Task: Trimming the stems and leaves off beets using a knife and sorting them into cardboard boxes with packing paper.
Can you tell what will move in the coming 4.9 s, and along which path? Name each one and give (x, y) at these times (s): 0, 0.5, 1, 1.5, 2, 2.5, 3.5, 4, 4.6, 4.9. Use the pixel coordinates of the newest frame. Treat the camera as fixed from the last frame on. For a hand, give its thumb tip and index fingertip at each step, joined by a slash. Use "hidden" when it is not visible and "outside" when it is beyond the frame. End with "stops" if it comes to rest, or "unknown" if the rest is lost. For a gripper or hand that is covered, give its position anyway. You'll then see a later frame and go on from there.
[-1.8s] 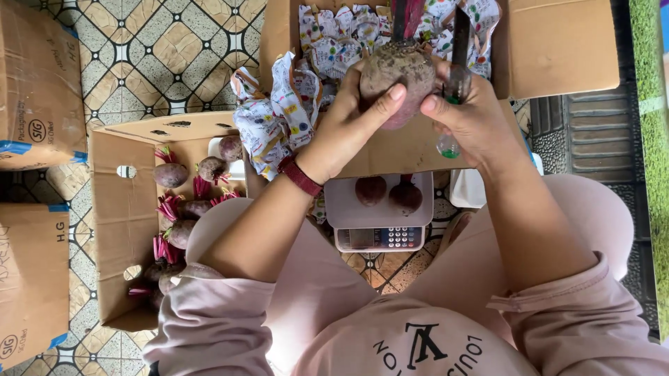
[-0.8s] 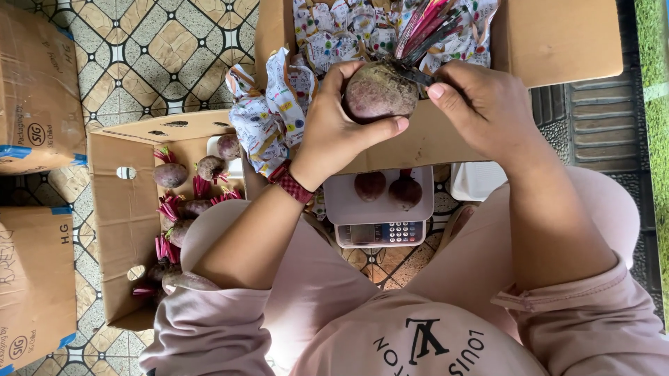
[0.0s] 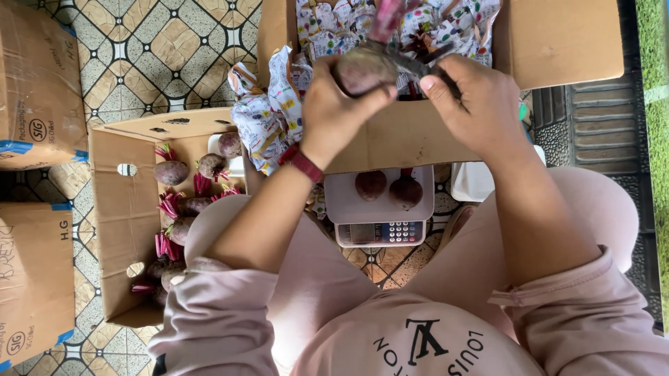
dusty beet with red stems: (365, 71) (361, 57) (396, 76) (348, 81) (364, 99) (364, 99) (371, 106) (369, 102) (364, 82) (365, 84)
clear and green utility knife: (431, 73) (429, 88) (439, 91) (453, 72) (425, 79) (423, 81) (418, 85) (416, 85) (416, 77) (416, 77)
left hand: (396, 93)/(346, 58) (394, 86)/(333, 30) (428, 110)/(360, 21) (323, 62)/(356, 86) (359, 101)/(357, 61) (356, 107)/(359, 67) (376, 123)/(369, 77) (389, 128)/(366, 70) (388, 117)/(338, 53) (386, 118)/(340, 51)
right hand: (427, 81)/(442, 84) (412, 79)/(401, 60) (443, 64)/(419, 83) (463, 60)/(431, 64) (436, 76)/(427, 103) (434, 78)/(432, 112) (428, 82)/(431, 108) (427, 82)/(433, 104) (426, 81)/(430, 102) (426, 79)/(428, 101)

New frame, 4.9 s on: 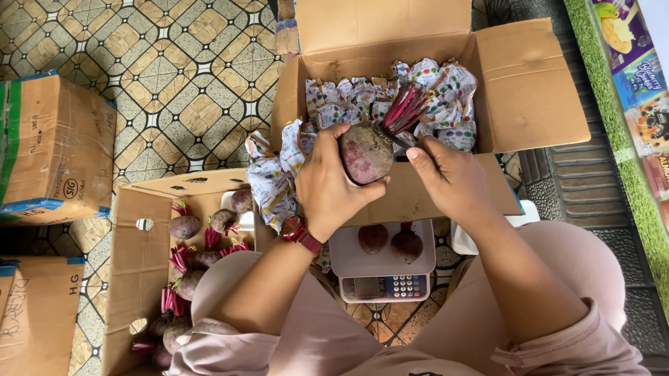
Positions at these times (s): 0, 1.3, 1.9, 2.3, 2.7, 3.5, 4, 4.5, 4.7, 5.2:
dusty beet with red stems: (365, 154) (372, 157) (360, 146) (351, 130) (364, 157) (361, 200) (359, 198) (366, 197) (366, 212) (367, 211)
clear and green utility knife: (408, 147) (414, 148) (430, 125) (455, 145) (453, 137) (403, 190) (398, 184) (412, 174) (410, 177) (408, 182)
left hand: (383, 181)/(344, 128) (391, 186)/(352, 133) (384, 170)/(337, 132) (357, 161)/(335, 113) (383, 177)/(349, 143) (376, 210)/(345, 191) (378, 199)/(364, 185) (362, 179)/(369, 182) (368, 177)/(371, 184) (378, 177)/(371, 182)
right hand: (416, 150)/(419, 166) (414, 148)/(410, 169) (444, 122)/(432, 139) (440, 131)/(443, 129) (452, 130)/(444, 122) (413, 198)/(412, 194) (408, 195)/(412, 195) (417, 186)/(422, 183) (420, 186)/(420, 186) (418, 190)/(418, 191)

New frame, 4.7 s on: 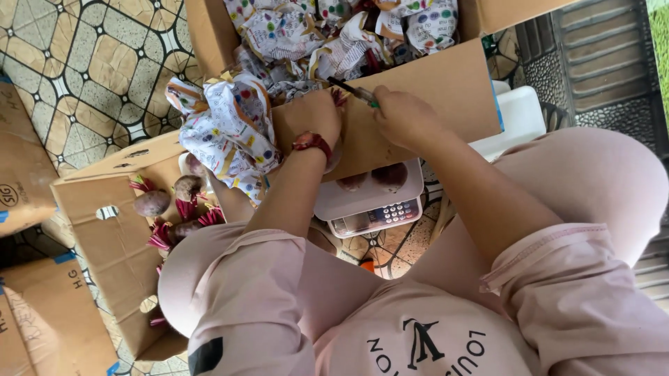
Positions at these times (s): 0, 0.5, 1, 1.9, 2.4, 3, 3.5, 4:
clear and green utility knife: (368, 97) (367, 104) (366, 104) (361, 109) (355, 109) (361, 113) (365, 118) (369, 120)
left hand: (321, 107)/(326, 115) (333, 104)/(325, 114) (334, 102)/(326, 111) (321, 98)/(325, 109) (321, 106)/(329, 114) (329, 107)/(326, 115) (329, 105)/(325, 112) (323, 110)/(314, 112)
right hand: (380, 108)/(382, 106) (380, 113)/(382, 112) (381, 112)/(384, 113) (374, 115)/(378, 118) (372, 117)/(373, 119) (381, 122)/(381, 124) (382, 128)/(382, 129) (386, 129)/(387, 132)

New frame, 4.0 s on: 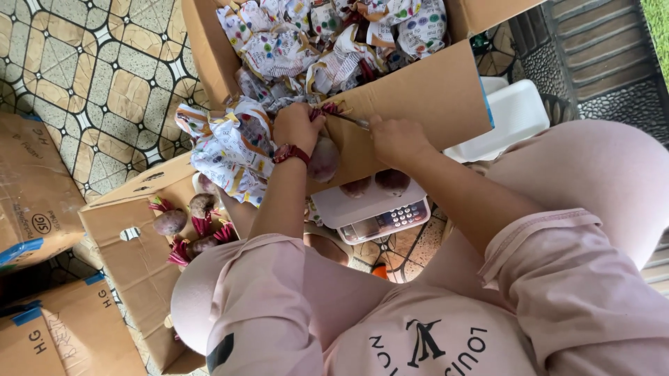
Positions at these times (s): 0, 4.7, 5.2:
dusty beet with red stems: (322, 159) (177, 332) (177, 332)
clear and green utility knife: (363, 124) outside (533, 67)
bunch of crumpled dotted paper: (231, 149) (231, 149) (230, 175)
right hand: (380, 131)/(382, 135) outside outside/(529, 3)

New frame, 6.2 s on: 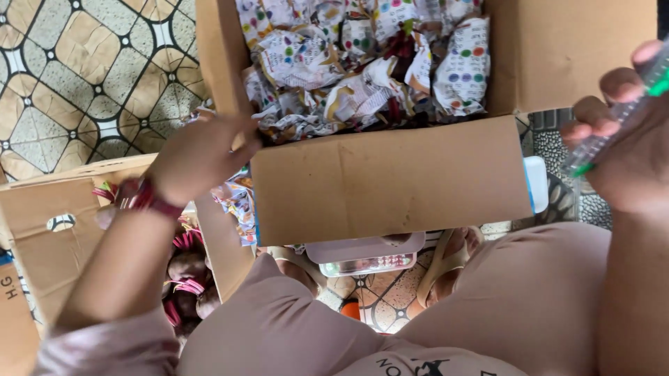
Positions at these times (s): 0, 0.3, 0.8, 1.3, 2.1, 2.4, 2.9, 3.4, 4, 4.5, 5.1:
clear and green utility knife: (632, 104) outside outside outside (375, 163) (425, 180) (478, 188) (454, 218) (469, 192) (398, 261) (414, 271)
large purple beet with pink stems: hidden hidden hidden (503, 11) (328, 122) (366, 131) (408, 145) (307, 224) (258, 203) (287, 233) (297, 228)
dotted wrapping paper sheet: (462, 68) (462, 68) (459, 34) outside (281, 172) (230, 122) (145, 147) (124, 255) stops
left hand: (252, 146)/(250, 130) (434, 57)/(441, 49) (471, 80)/(451, 49) outside (253, 153)/(288, 119) (118, 83)/(128, 35) (220, 139)/(193, 119) (322, 315)/(314, 173) (254, 244)/(265, 151) (268, 265)/(300, 177) (270, 258)/(305, 187)
right hand: outside/(649, 53) outside outside outside (349, 144)/(363, 147) (437, 187)/(361, 123) (464, 208)/(417, 159) (380, 258)/(403, 173) (464, 211)/(427, 164) (393, 291)/(383, 250) (405, 291)/(403, 260)

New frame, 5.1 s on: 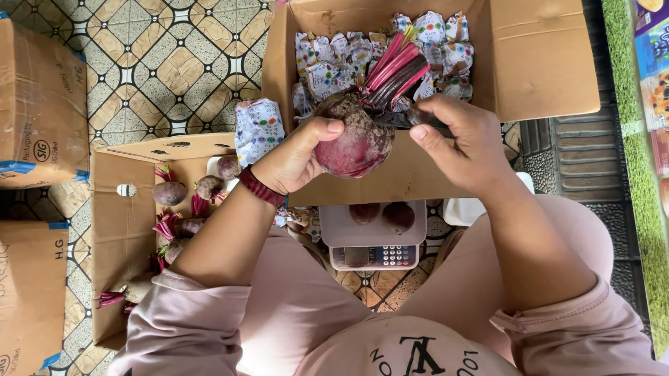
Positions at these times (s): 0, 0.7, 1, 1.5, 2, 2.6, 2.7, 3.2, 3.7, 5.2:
clear and green utility knife: (420, 119) (414, 114) (416, 104) (421, 99) (440, 103) (424, 92) (415, 97) (413, 100) (415, 100) (461, 90)
large purple beet with pink stems: (353, 135) (349, 126) (353, 120) (340, 102) (398, 95) (362, 101) (362, 102) (362, 105) (366, 102) (344, 78)
left hand: (341, 132)/(358, 123) (364, 139)/(362, 102) (379, 124)/(354, 96) (359, 102)/(326, 91) (374, 113)/(335, 71) (384, 135)/(341, 73) (385, 137)/(347, 76) (383, 139)/(349, 77) (383, 140)/(343, 71) (358, 115)/(332, 53)
right hand: (415, 125)/(415, 121) (410, 120)/(409, 119) (411, 112)/(413, 108) (404, 102)/(396, 103) (433, 110)/(404, 104) (429, 99)/(417, 98) (418, 107)/(413, 110) (418, 109)/(429, 119) (416, 108)/(424, 114) (488, 72)/(450, 81)

